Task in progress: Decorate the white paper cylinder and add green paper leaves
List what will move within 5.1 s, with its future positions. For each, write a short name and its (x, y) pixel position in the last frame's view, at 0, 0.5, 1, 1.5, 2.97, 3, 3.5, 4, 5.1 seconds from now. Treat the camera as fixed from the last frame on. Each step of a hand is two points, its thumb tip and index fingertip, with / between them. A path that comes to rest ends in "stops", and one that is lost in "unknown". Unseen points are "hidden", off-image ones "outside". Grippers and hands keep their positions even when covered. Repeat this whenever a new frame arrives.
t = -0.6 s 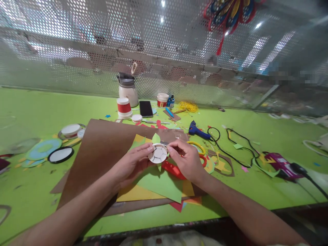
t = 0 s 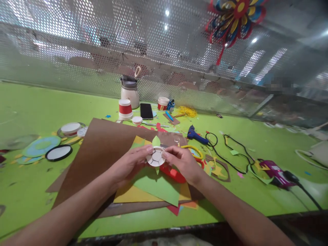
blue marker pen: (169, 116) (169, 116) (169, 116) (169, 116) (169, 116) (169, 116) (169, 116) hidden (187, 151)
left hand: (154, 148)/(162, 150) (156, 149)/(164, 152) (155, 148)/(161, 146) (163, 164)/(161, 148) (161, 162)/(157, 147) (160, 162)/(157, 148) (158, 159)/(156, 147) (157, 158)/(154, 145) (158, 172)/(160, 156)
right hand: (163, 154)/(161, 156) (163, 153)/(162, 157) (162, 153)/(161, 148) (162, 153)/(161, 149) (181, 116)/(182, 114) (180, 114)/(181, 112) unknown

